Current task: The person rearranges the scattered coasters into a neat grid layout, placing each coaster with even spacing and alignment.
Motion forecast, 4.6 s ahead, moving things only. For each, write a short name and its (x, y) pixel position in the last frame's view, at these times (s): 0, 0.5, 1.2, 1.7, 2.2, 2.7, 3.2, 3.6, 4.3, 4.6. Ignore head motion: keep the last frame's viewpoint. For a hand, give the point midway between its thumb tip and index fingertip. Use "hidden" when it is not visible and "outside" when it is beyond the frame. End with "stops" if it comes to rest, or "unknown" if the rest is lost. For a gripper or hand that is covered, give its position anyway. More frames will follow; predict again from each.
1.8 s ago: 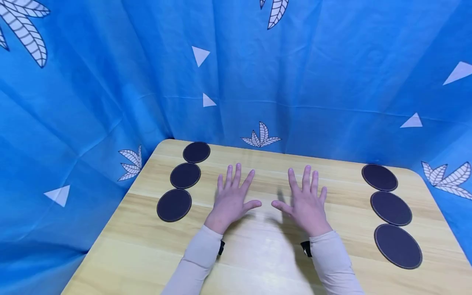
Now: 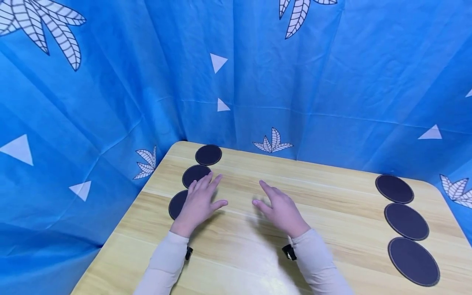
round black coaster: (181, 205) (181, 205) (181, 205) (181, 205) (186, 206) (187, 206) (186, 203) (190, 198) (194, 195) (200, 191)
left hand: (221, 189) (206, 189) (187, 193) (176, 198) (173, 203) (173, 204) (174, 201) (177, 197) (180, 191) (184, 188)
right hand: (253, 191) (239, 193) (214, 199) (208, 200) (201, 210) (195, 207) (194, 203) (198, 196) (202, 190) (207, 188)

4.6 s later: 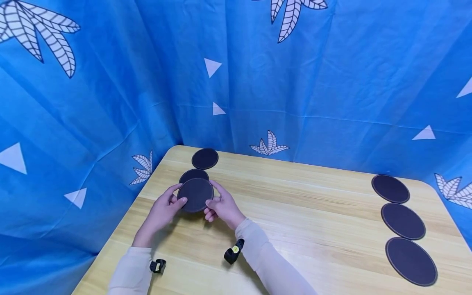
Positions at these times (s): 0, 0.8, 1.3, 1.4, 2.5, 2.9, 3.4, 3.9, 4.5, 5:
round black coaster: (195, 195) (213, 191) (218, 190) (220, 190) (240, 184) (250, 181) (258, 179) (265, 177) (277, 176) (285, 175)
left hand: (180, 191) (198, 187) (204, 187) (205, 187) (225, 180) (236, 175) (244, 173) (251, 171) (263, 168) (272, 167)
right hand: (204, 192) (222, 188) (227, 187) (228, 188) (249, 182) (260, 180) (268, 178) (275, 177) (287, 176) (295, 175)

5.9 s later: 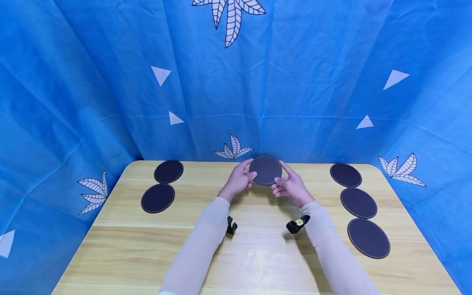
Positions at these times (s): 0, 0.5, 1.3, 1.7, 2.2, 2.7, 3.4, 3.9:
round black coaster: (265, 171) (272, 168) (284, 169) (285, 170) (286, 173) stops
left hand: (251, 165) (258, 163) (269, 166) (271, 168) (277, 173) (273, 171) (275, 173) (266, 172)
right hand: (275, 170) (281, 167) (293, 169) (295, 170) (295, 172) (295, 174) (293, 172) (280, 175)

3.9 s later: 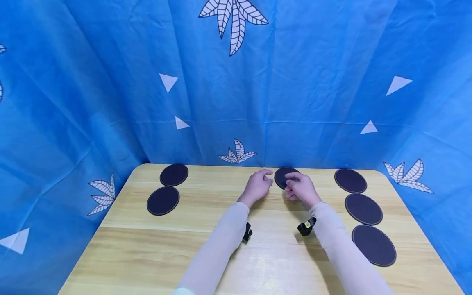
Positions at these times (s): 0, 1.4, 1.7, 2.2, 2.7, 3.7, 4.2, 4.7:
left hand: (269, 176) (215, 185) (198, 186) (167, 186) (151, 190) (148, 197) stops
right hand: (284, 179) (227, 190) (217, 192) (202, 192) (192, 192) (176, 198) (174, 199) (175, 195)

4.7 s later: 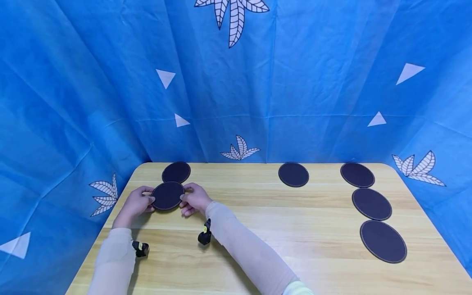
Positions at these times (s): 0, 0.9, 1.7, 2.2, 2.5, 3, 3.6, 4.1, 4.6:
round black coaster: (167, 196) (172, 193) (177, 191) (183, 187) (188, 185) (196, 183) (203, 182) (209, 180) (218, 178)
left hand: (149, 196) (153, 192) (158, 189) (164, 184) (168, 182) (178, 181) (185, 181) (192, 180) (201, 176)
right hand: (177, 194) (181, 188) (185, 186) (192, 183) (197, 181) (205, 179) (211, 178) (218, 177) (227, 175)

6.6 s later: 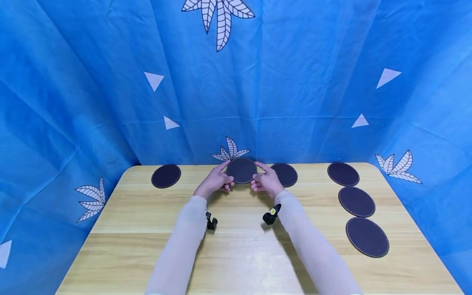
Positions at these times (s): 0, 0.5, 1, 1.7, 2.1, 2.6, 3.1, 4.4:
round black coaster: (242, 170) (250, 172) (253, 173) stops
left hand: (228, 169) (237, 170) (240, 171) (240, 173) (240, 173) (241, 173) (242, 172) (186, 173)
right hand: (251, 169) (259, 172) (262, 172) (262, 173) (263, 174) (263, 174) (261, 173) (220, 176)

